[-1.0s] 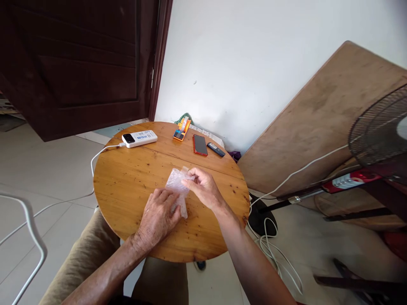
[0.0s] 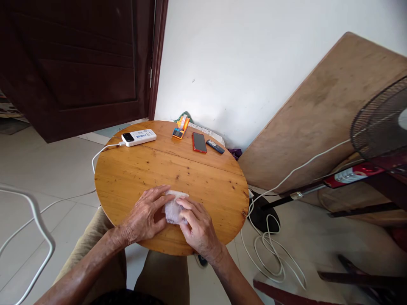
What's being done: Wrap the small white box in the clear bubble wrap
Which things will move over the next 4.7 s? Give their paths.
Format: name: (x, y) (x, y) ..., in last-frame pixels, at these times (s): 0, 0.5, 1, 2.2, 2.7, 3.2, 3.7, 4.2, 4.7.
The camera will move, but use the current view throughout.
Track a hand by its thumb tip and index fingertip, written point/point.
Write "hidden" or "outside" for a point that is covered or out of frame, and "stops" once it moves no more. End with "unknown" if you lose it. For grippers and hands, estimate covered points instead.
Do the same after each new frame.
clear bubble wrap with small white box: (176, 208) (177, 188) (178, 180) (181, 186) (180, 184) stops
left hand: (165, 213)/(175, 197) (173, 187)/(174, 187) (176, 178)/(174, 180) (182, 182)/(181, 171) (181, 180)/(179, 170) (179, 177)/(178, 170) (179, 187)/(177, 167) (179, 187)/(181, 172) (181, 185)/(181, 173)
right hand: (185, 216)/(177, 220) (186, 188)/(185, 190) (178, 193)/(182, 179) (186, 174)/(184, 172) (187, 172)/(184, 177) (185, 177)/(180, 177) (186, 176)/(181, 176) (186, 178)/(181, 178) (184, 179)/(179, 180)

